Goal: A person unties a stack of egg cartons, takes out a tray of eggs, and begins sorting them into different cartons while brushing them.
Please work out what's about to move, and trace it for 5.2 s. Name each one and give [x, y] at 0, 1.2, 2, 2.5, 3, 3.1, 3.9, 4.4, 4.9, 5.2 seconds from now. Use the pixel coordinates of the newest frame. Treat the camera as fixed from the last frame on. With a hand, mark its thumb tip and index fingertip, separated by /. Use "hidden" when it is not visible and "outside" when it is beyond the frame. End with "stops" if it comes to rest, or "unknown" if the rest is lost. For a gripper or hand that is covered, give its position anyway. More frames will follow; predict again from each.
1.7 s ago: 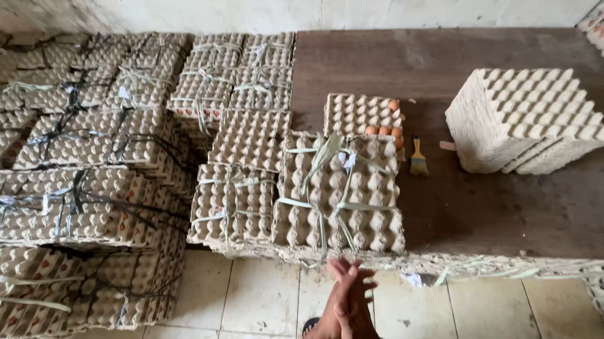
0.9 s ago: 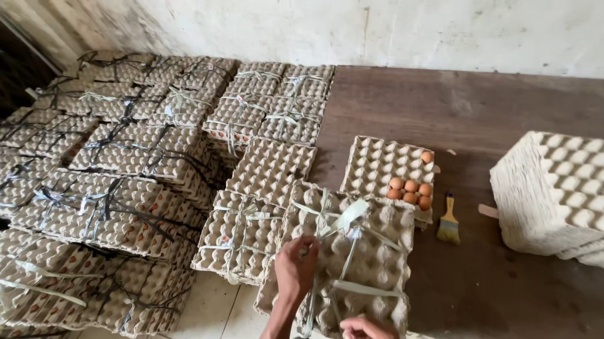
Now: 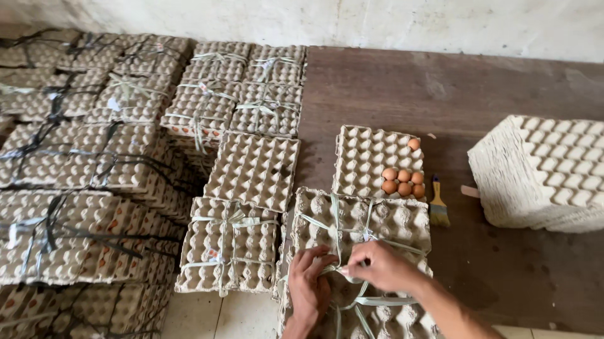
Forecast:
pale green plastic tie strap: [338, 267] [355, 267] [362, 279] [359, 278] [351, 291] [348, 285] [324, 300] [357, 216] [341, 201] [300, 203]
left hand: [318, 276]/[335, 263] [357, 273]/[355, 269] [349, 284]/[365, 256] [366, 280]/[369, 271] [339, 288]/[354, 284] [343, 277]/[347, 259] outside [340, 230]/[349, 213] [250, 199]/[251, 202] [255, 264]/[221, 257]
right hand: [344, 277]/[355, 283] [364, 263]/[365, 274] [387, 300]/[397, 324] [412, 267]/[421, 296] [481, 334]/outside [460, 330]/[452, 306] outside/[387, 337] [396, 246]/[402, 223] [451, 228]/[448, 244] [442, 282]/[450, 262]

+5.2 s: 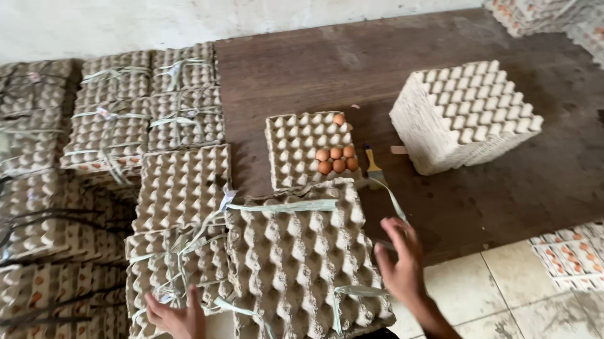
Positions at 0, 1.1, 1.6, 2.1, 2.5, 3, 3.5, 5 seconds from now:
pale green plastic tie strap: [247, 207] [247, 207] [208, 225] [198, 268] stops
rough grey cardboard egg tray: [304, 264] [304, 264] [304, 264] [304, 264] [303, 262] [400, 206] [405, 244] [438, 216]
left hand: [199, 292]/[158, 297] [216, 274]/[220, 266] [207, 234]/[216, 238] outside [231, 338]/[233, 327] [251, 313]/[246, 304] [233, 322]/[235, 316] [480, 182]/[469, 173]

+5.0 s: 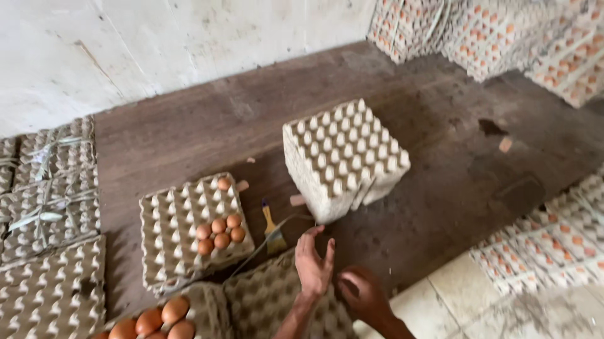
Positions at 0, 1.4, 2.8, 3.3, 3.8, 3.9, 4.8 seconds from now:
empty beige cardboard egg tray: [346, 148] [377, 141] [279, 319] [254, 329] stops
wooden paintbrush with purple tip: [272, 229] [272, 229] [272, 229] [252, 228] [290, 238] [298, 255] outside
left hand: [331, 245]/[323, 235] [350, 191]/[341, 183] unknown
right hand: [341, 288]/[339, 284] [383, 205]/[377, 193] [266, 304]/[258, 302] [258, 239]/[267, 223] [283, 248]/[290, 226] [293, 264]/[296, 248] outside

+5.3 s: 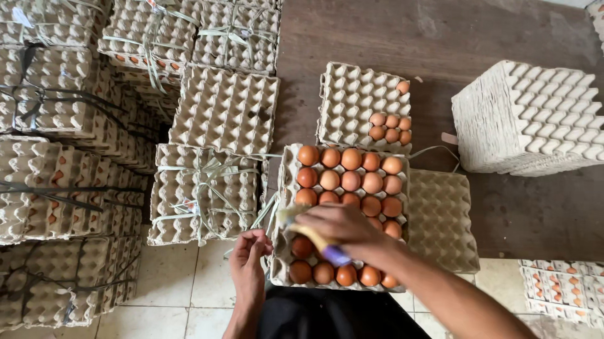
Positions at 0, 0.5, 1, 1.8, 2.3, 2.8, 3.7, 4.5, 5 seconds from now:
wooden paintbrush with purple tip: [313, 235] [340, 221] [339, 254] [332, 297] [376, 290] [416, 271] [499, 292] [595, 302] [589, 284]
brown egg: [302, 247] [302, 247] [302, 247] [302, 247] [299, 254] [306, 258] [321, 267] [399, 236] [434, 222]
brown egg: [300, 271] [300, 271] [300, 271] [300, 271] [300, 271] [302, 279] [320, 287] hidden hidden
brown egg: [323, 273] [323, 273] [323, 273] [323, 273] [323, 273] [323, 273] [344, 279] hidden hidden
left hand: [261, 244]/[265, 242] [259, 250]/[261, 246] [252, 256]/[255, 253] [282, 260]/[285, 249] [304, 265]/[304, 250] [300, 295]/[308, 275] [349, 288]/[331, 264] [422, 240]/[420, 229] [464, 238]/[456, 226]
right hand: [320, 234]/[307, 223] [346, 227]/[322, 221] [336, 259]/[322, 251] [327, 294]/[315, 283] [367, 289]/[357, 277] [390, 271]/[387, 247] [471, 277]/[478, 260] [574, 288]/[578, 276] [568, 275]/[577, 261]

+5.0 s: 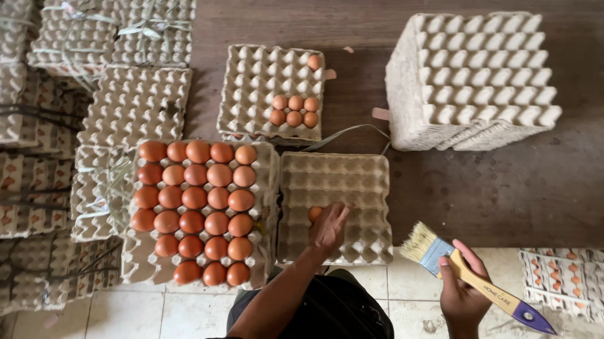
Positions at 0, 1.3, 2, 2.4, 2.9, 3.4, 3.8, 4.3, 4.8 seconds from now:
wooden paintbrush with purple tip: [467, 275] [320, 215] [402, 254] [461, 286] [482, 285] [429, 246] [334, 220] [250, 295] [282, 260]
brown egg: [166, 245] [157, 251] [199, 245] [254, 234] [302, 224] [338, 217] stops
brown egg: [191, 247] [191, 247] [204, 263] [280, 248] [339, 235] stops
brown egg: [187, 272] [187, 272] [226, 248] [263, 243] [296, 238] [321, 235] stops
left hand: [346, 225]/[357, 211] [151, 257]/[156, 238] [227, 261]/[206, 241] [341, 244]/[350, 237] [352, 206]/[337, 195] [285, 235]/[287, 230] [183, 253]/[180, 242] [159, 272]/[193, 262] [207, 294]/[214, 267]
right hand: [443, 264]/[458, 248] [301, 217]/[309, 197] [377, 244]/[392, 226] [435, 272]/[451, 256] [455, 271]/[467, 255] [401, 237]/[411, 219] [314, 224]/[318, 203] [229, 288]/[237, 259] [257, 266]/[259, 242]

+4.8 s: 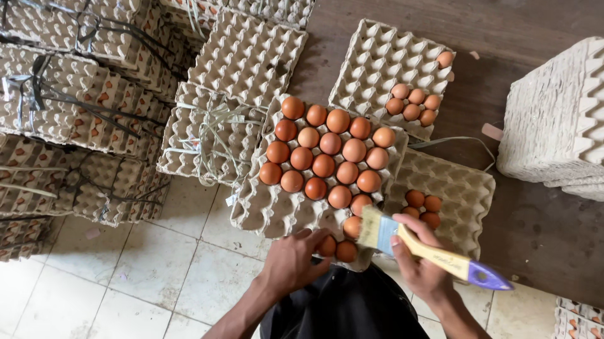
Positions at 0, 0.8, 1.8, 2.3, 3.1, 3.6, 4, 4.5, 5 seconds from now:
wooden paintbrush with purple tip: [425, 250] [520, 271] [552, 284] [427, 285] [460, 267] [455, 260] [448, 256] [452, 257] [460, 261]
brown egg: [326, 246] [424, 247] [427, 250] hidden hidden hidden hidden hidden hidden
left hand: [322, 259]/[330, 235] [426, 264]/[419, 240] [409, 283]/[395, 283] [341, 255]/[352, 248] [366, 240]/[346, 232] [367, 239]/[346, 230] [367, 241]/[343, 232] [370, 240]/[344, 230] [364, 253]/[347, 234]
right hand: [394, 248]/[395, 226] [484, 261]/[486, 242] [517, 266]/[524, 251] [413, 277]/[407, 249] [435, 260]/[436, 242] [428, 255]/[427, 235] [423, 252]/[423, 232] [428, 253]/[429, 233] [435, 254]/[438, 236]

